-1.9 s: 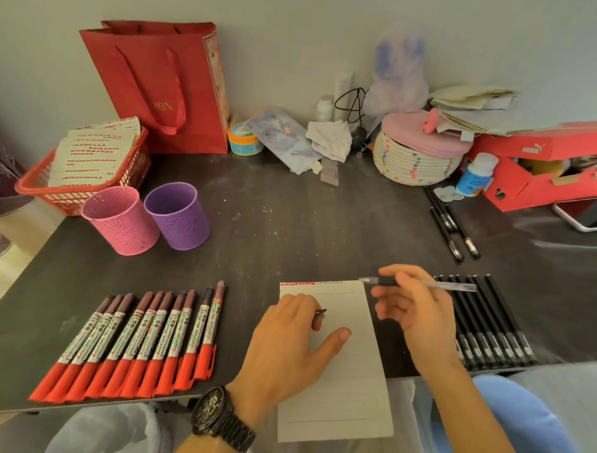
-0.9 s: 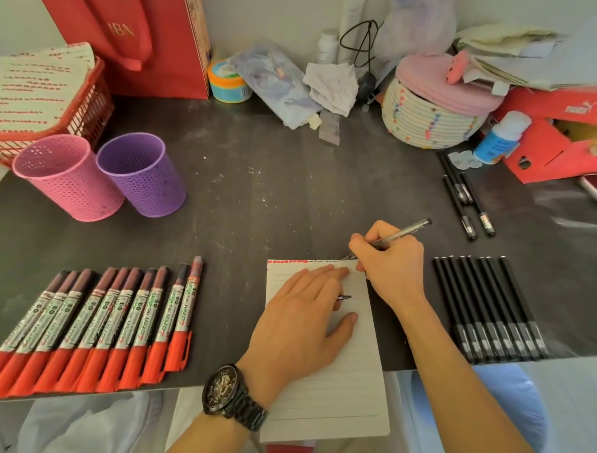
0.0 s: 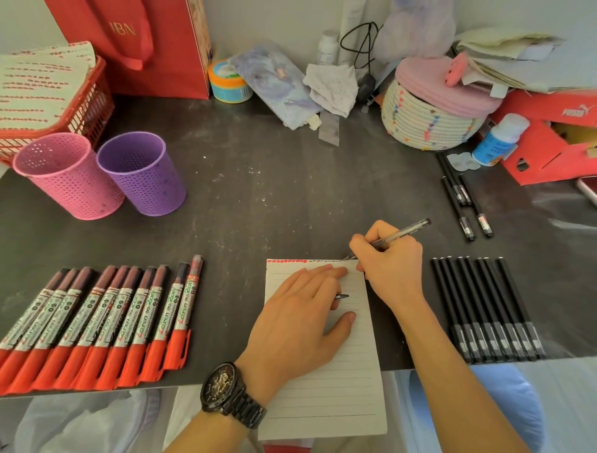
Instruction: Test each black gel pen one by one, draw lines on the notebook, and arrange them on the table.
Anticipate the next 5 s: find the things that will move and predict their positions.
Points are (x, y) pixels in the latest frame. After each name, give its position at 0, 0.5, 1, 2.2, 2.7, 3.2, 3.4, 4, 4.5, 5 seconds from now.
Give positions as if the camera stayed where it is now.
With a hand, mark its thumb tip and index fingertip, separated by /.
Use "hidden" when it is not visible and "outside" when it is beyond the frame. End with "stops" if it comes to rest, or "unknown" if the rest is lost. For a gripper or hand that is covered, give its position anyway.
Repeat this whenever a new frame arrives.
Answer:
clear-barrel gel pen: (388, 239) (411, 238) (415, 270) (374, 276) (370, 270) (505, 260) (565, 287) (541, 309) (528, 306) (525, 303)
left hand: (357, 313)/(342, 305) (353, 304)/(344, 298) (330, 280)/(333, 252) (334, 289)/(335, 274) (334, 288)/(335, 274) (336, 301)/(337, 296) stops
right hand: (356, 237)/(364, 253) (374, 218)/(377, 240) (395, 264)/(383, 262) (363, 271)/(357, 272) (347, 274)/(346, 266) (476, 271)/(471, 273) (537, 300)/(541, 289) (530, 312)/(532, 295) (528, 307)/(522, 294) (509, 242)/(511, 248)

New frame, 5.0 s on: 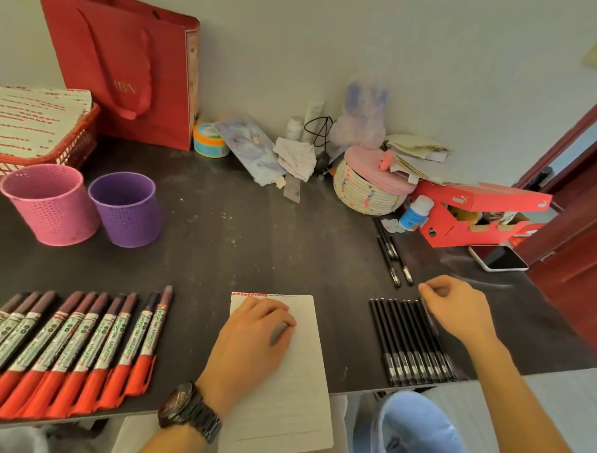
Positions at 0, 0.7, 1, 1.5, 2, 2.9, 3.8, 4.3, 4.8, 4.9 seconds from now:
black gel pen: (388, 262) (364, 289) (356, 353) (334, 349) (375, 282) (338, 276) (335, 276) (335, 275) (353, 274) (356, 277)
left hand: (289, 330)/(292, 326) (294, 330)/(295, 326) (296, 324)/(299, 323) (314, 351)/(291, 380) (311, 348)/(283, 334) (304, 336)/(298, 333) (303, 337)/(296, 335) (305, 337)/(298, 333) (301, 327)/(297, 331) (298, 323)/(297, 324)
right hand: (423, 287)/(424, 293) (359, 303)/(354, 297) (335, 359)/(335, 354) (322, 347)/(306, 354) (363, 271)/(354, 282) (311, 272)/(316, 289) (310, 272)/(315, 288) (310, 272)/(315, 289) (330, 254)/(326, 273) (345, 262)/(331, 265)

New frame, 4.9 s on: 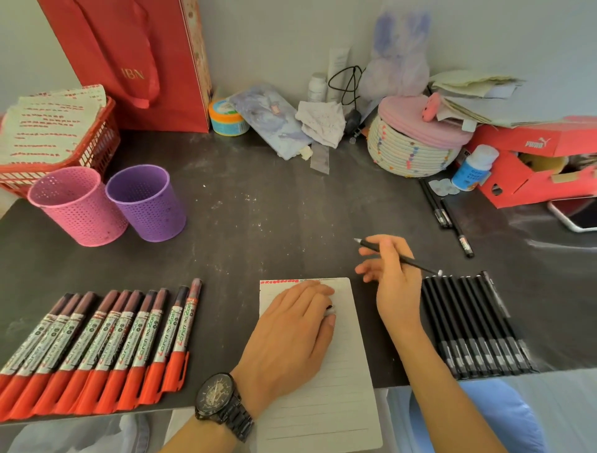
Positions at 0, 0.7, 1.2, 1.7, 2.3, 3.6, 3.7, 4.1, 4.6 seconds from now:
black gel pen: (398, 257) (396, 296) (393, 295) (363, 298) (353, 301) (525, 321) (523, 321) (518, 318) (517, 318)
left hand: (332, 313)/(332, 313) (329, 311)/(324, 299) (331, 313)/(325, 299) (329, 314)/(325, 301) (328, 318)/(323, 308) (335, 327)/(327, 313) stops
right hand: (384, 240)/(367, 244) (381, 279)/(371, 293) (383, 276)/(373, 299) (354, 284)/(351, 302) (339, 289)/(338, 305) (512, 314)/(524, 313) (513, 314)/(523, 314) (513, 317)/(514, 312) (455, 236)/(472, 234)

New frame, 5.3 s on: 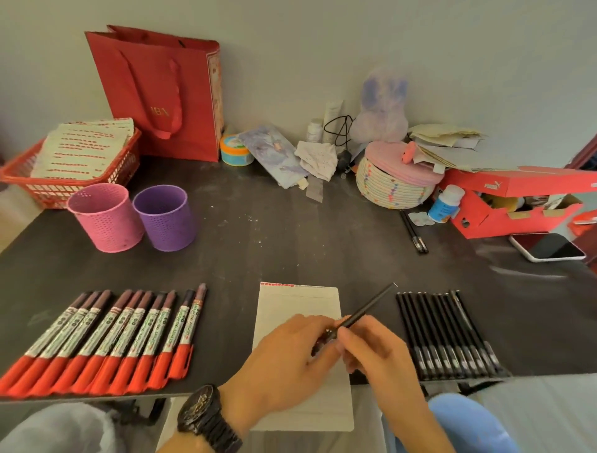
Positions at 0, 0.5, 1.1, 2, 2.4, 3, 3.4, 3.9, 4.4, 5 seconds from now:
black gel pen: (359, 314) (382, 289) (364, 268) (362, 268) (381, 269) (351, 294) (340, 292) (503, 323) (489, 333) hidden
left hand: (344, 342)/(342, 339) (334, 333)/(307, 333) (341, 330)/(325, 322) (332, 318)/(322, 320) (320, 300)/(324, 297) (312, 304)/(319, 291) (328, 312)/(333, 290) (326, 325)/(326, 316) (327, 323)/(327, 316) (330, 320)/(332, 308)
right hand: (334, 328)/(334, 336) (367, 279)/(357, 288) (341, 262)/(343, 280) (340, 264)/(342, 280) (374, 251)/(355, 267) (346, 286)/(338, 293) (328, 296)/(325, 293) (488, 331)/(504, 326) (457, 282)/(461, 283) (408, 245)/(411, 241)

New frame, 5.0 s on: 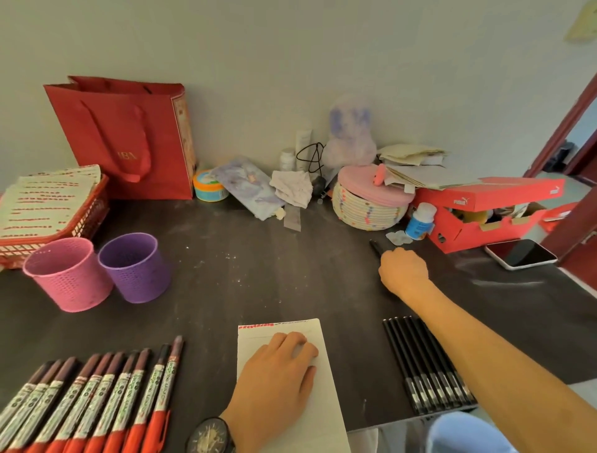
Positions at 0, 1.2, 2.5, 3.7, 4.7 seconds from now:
black gel pen: (384, 258) (340, 383) (339, 305) (340, 306) (333, 343)
black gel pen: (380, 259) (339, 294) stops
left hand: (316, 361)/(318, 346) (317, 384)/(298, 415) (319, 381)/(299, 371) (302, 358)/(303, 361) (293, 353)/(299, 343)
right hand: (389, 267)/(392, 262) (325, 374)/(314, 400) (311, 304)/(314, 319) (313, 303)/(317, 319) (318, 331)/(316, 343)

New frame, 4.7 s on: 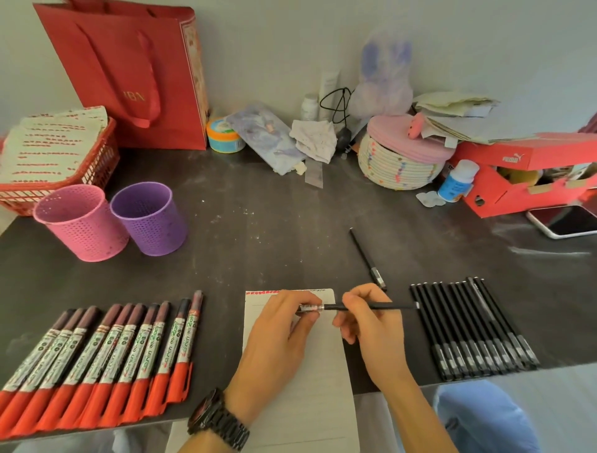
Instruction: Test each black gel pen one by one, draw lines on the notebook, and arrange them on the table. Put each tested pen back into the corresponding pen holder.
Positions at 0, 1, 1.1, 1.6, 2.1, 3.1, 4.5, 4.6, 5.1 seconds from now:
black gel pen: (358, 306) (416, 319) stops
black gel pen: (368, 259) (368, 259) (368, 259) (352, 278) (391, 283) (355, 261) (338, 299) (350, 296) (552, 302)
left hand: (317, 314)/(324, 305) (335, 339)/(331, 328) (335, 338)/(330, 329) (338, 325)/(329, 289) (352, 332)/(316, 339) (341, 336)/(323, 325) (322, 314)/(326, 312) (330, 320)/(327, 301) (379, 307)/(355, 286)
right hand: (345, 293)/(343, 306) (389, 282)/(427, 298) (386, 266)/(414, 281) (343, 280)/(341, 282) (381, 278)/(370, 291) (329, 257)/(331, 275) (322, 292)/(318, 304) (337, 286)/(329, 303) (512, 294)/(527, 309)

